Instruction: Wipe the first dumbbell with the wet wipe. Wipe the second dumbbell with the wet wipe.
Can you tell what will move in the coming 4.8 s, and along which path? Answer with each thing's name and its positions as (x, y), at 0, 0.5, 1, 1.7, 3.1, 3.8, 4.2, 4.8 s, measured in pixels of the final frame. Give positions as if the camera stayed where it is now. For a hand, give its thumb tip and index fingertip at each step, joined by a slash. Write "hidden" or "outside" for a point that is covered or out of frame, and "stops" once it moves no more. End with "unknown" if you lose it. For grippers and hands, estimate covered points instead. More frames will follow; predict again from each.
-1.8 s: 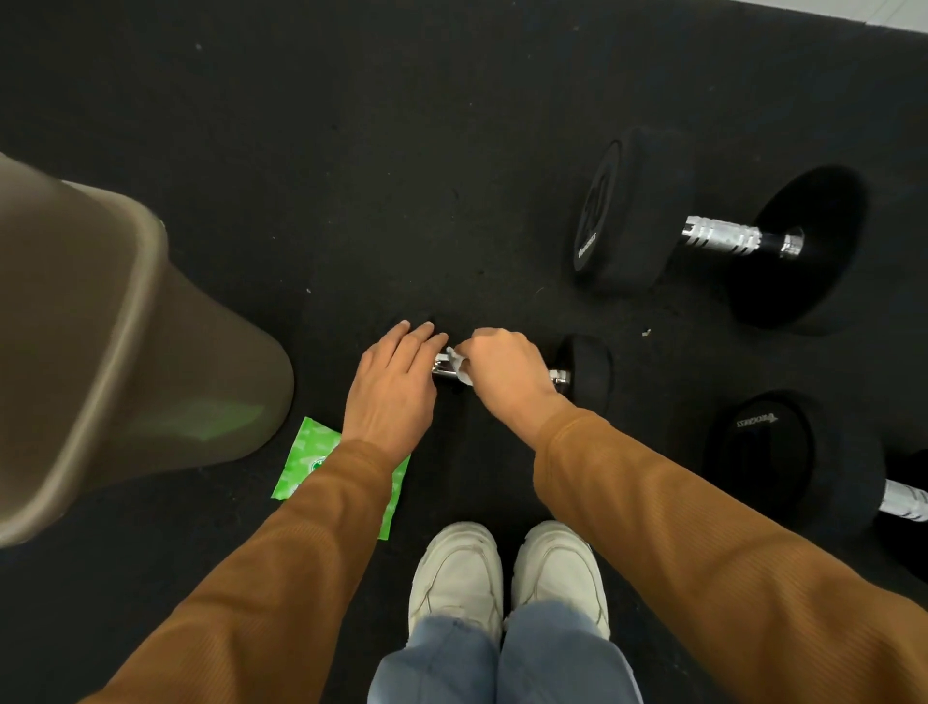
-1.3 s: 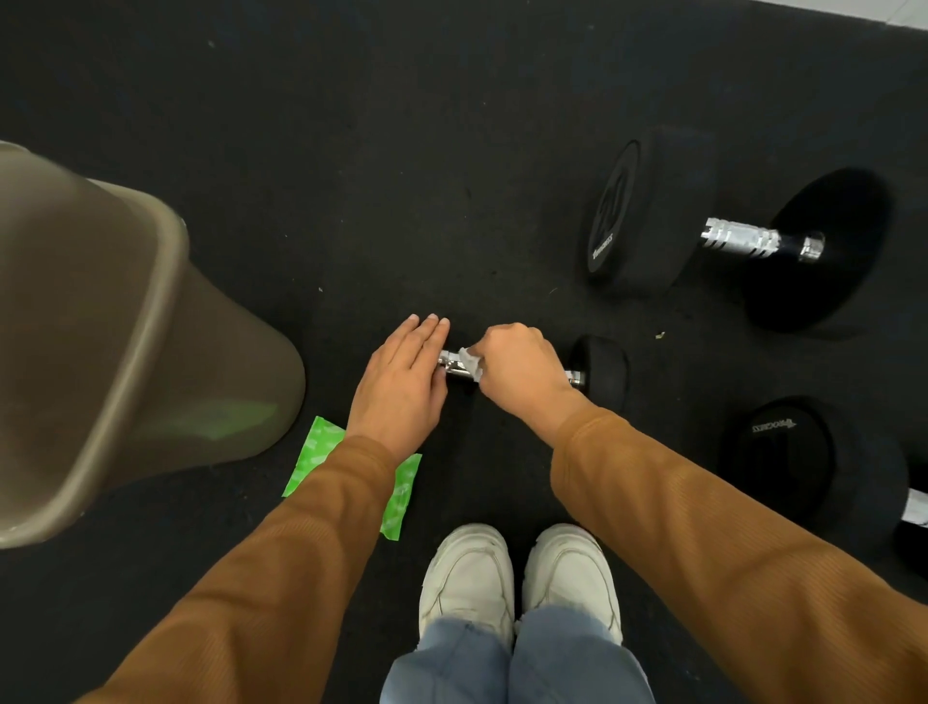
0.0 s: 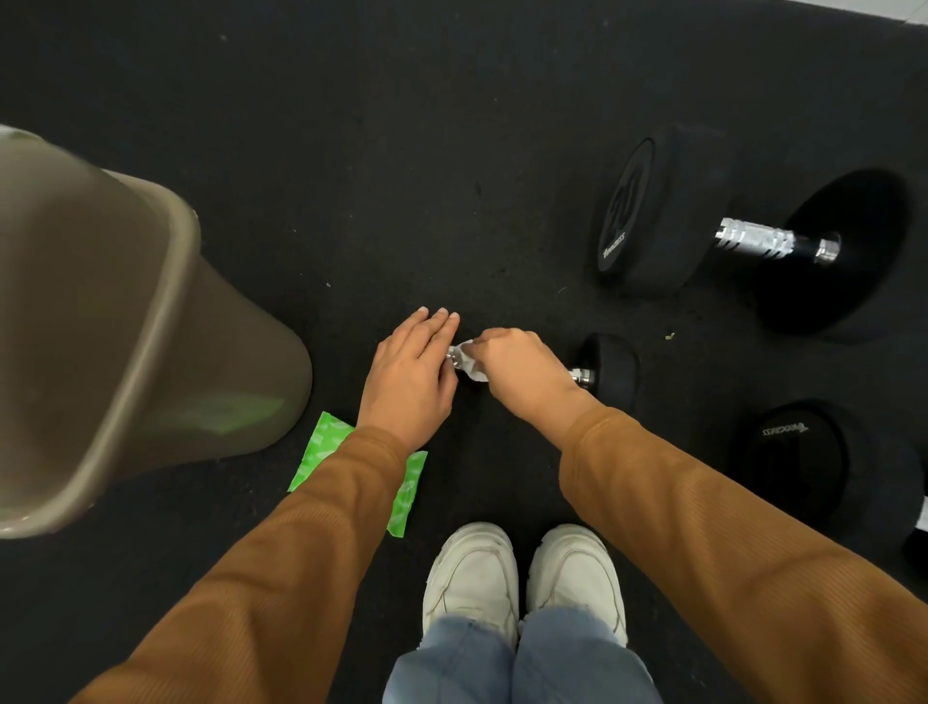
white wet wipe: (470, 361) (467, 360) (472, 365) (465, 369) (546, 360) (826, 379) outside (871, 490)
left hand: (445, 364)/(447, 316) (446, 364)/(448, 317) (445, 363)/(448, 316) (451, 360)/(450, 311) (453, 358)/(457, 305) (736, 382)/(739, 330) outside outside/(923, 418)
right hand: (489, 371)/(468, 344) (488, 363)/(475, 341) (489, 368)/(463, 343) (475, 372)/(454, 350) (571, 364)/(548, 338) (849, 380)/(823, 343) outside (887, 488)/(861, 457)

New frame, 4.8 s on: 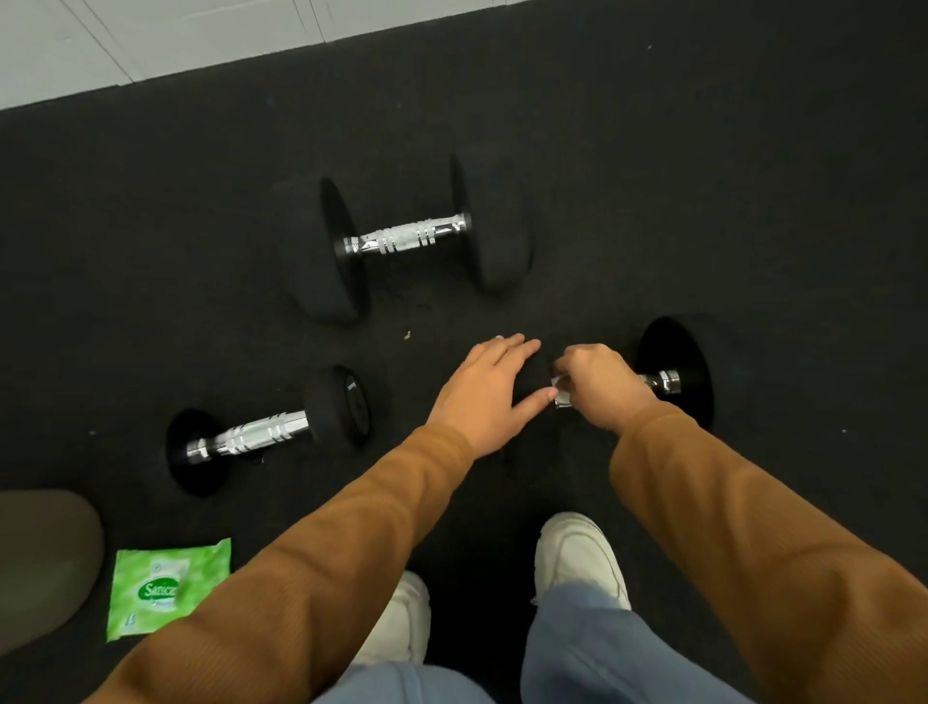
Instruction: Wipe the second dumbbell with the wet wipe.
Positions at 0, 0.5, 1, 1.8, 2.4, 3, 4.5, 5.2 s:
right hand: (566, 387)/(549, 370) (561, 385)/(555, 367) (565, 383)/(556, 366) (567, 391)/(551, 376) (582, 388)/(564, 371) (580, 444)/(570, 423) (556, 382)/(546, 364) (555, 380)/(550, 369)

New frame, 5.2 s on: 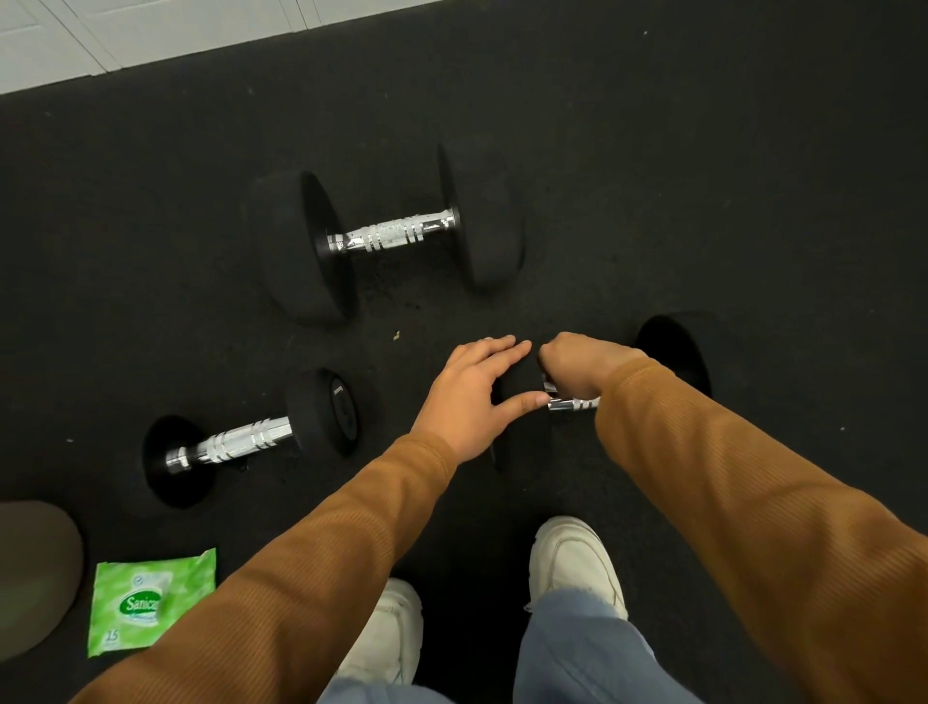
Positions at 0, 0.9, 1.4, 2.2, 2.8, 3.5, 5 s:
white wet wipe: (550, 386) (559, 391) (561, 398) (568, 360) (578, 366) (576, 401) (585, 393)
left hand: (542, 390)/(527, 330) (544, 391)/(528, 328) (541, 412)/(535, 348) (547, 383)/(538, 331) (572, 355)/(580, 337) (579, 388)/(582, 373) (576, 376)/(590, 363)
right hand: (549, 382)/(543, 370) (556, 385)/(539, 370) (571, 396)/(550, 374) (567, 349)/(574, 333) (590, 347)/(590, 330) (652, 332)/(663, 312) (647, 339)/(664, 314)

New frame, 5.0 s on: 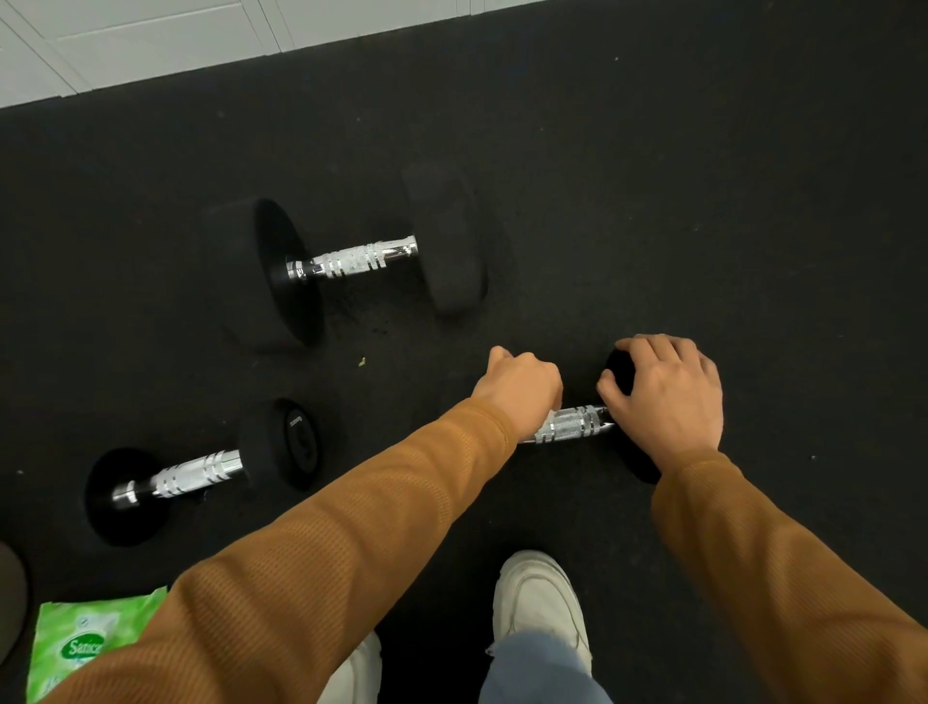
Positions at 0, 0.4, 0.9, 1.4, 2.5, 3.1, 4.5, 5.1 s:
white wet wipe: (547, 425) (552, 423) (557, 421) (566, 423) (560, 431) hidden (568, 419) (581, 410)
left hand: (537, 408)/(553, 393) (541, 404)/(568, 389) (546, 406)/(564, 386) (555, 409)/(575, 388) (550, 421)/(567, 397) (566, 430)/(580, 411) (551, 408)/(572, 397) (564, 404)/(582, 392)
right hand: (609, 370)/(627, 344) (610, 373)/(630, 350) (611, 372)/(628, 345) (613, 375)/(629, 358) stops

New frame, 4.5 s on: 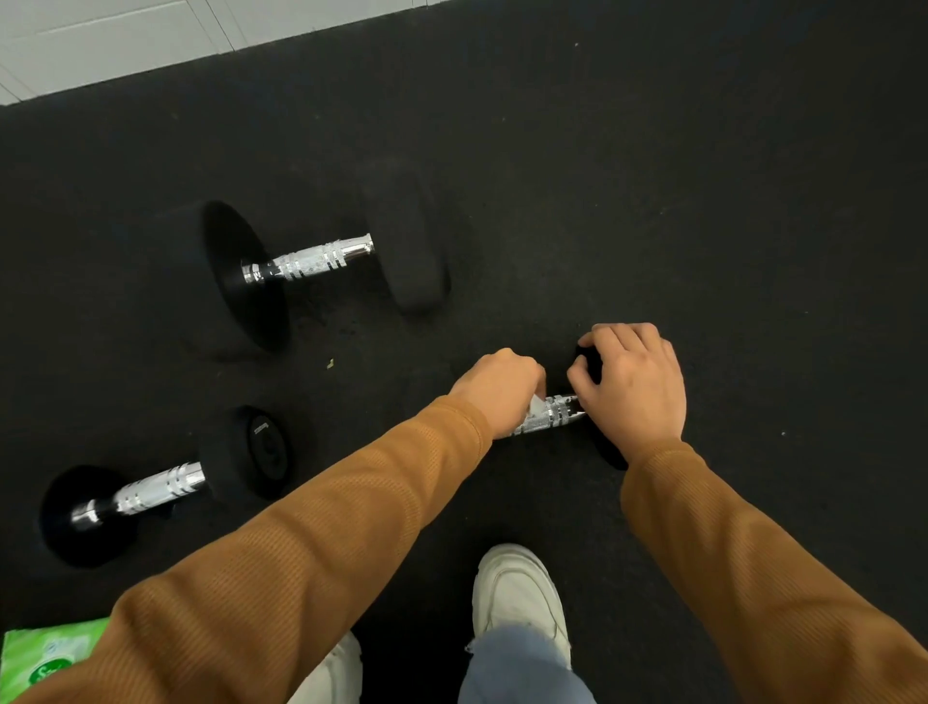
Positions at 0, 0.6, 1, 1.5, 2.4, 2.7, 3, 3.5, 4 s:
white wet wipe: (535, 409) (548, 400) (546, 402) (552, 401) (566, 419) (563, 422) (556, 418) (551, 398) (560, 390)
left hand: (517, 399)/(539, 388) (531, 395)/(550, 382) (532, 393)/(549, 381) (539, 398)/(556, 383) (555, 418)/(575, 398) (551, 420)/(571, 397) (548, 421)/(560, 388) (542, 392)/(551, 375) (553, 385)/(557, 371)
right hand: (585, 360)/(591, 348) (583, 356)/(589, 346) (583, 356)/(589, 345) (582, 356)/(590, 345) (581, 354)/(588, 345) (586, 346)/(588, 342) (598, 338)/(593, 330) (598, 333)/(591, 335) (619, 329)/(606, 335)

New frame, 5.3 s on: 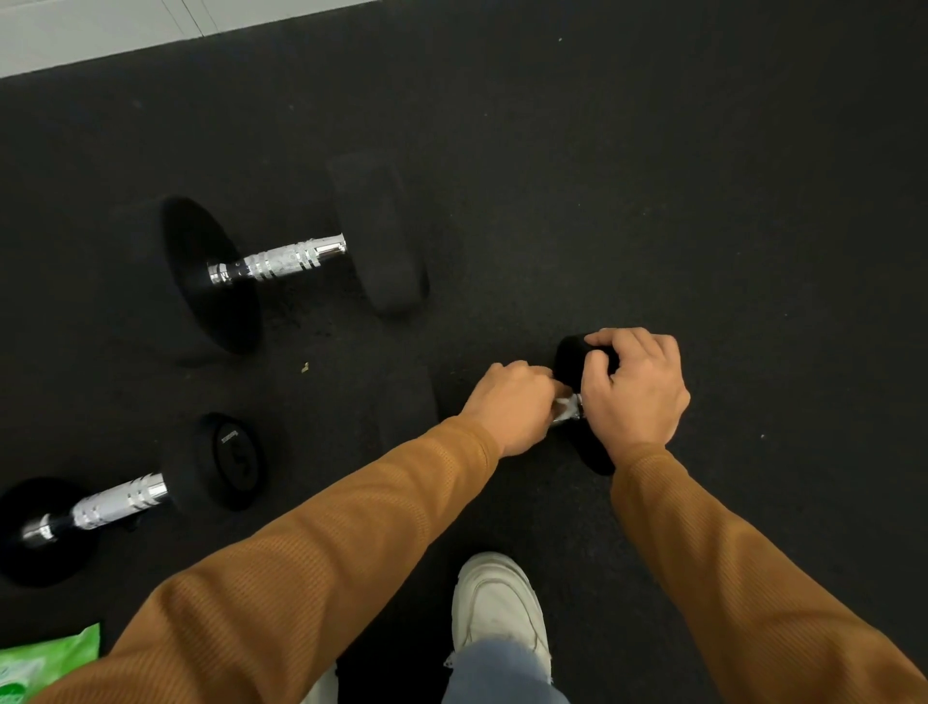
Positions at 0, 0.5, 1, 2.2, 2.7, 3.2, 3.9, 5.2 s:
left hand: (554, 408)/(566, 384) (553, 414)/(567, 396) (549, 434)/(569, 418) (541, 396)/(550, 376) (557, 398)/(565, 379) (556, 393)/(561, 376) (554, 405)/(563, 390) (476, 399)/(494, 369)
right hand: (604, 347)/(592, 340) (600, 346)/(591, 339) (599, 347)/(587, 340) (611, 353)/(590, 335) (610, 359)/(591, 342) (607, 354)/(592, 341) (605, 354)/(590, 341) (563, 400)/(552, 362)

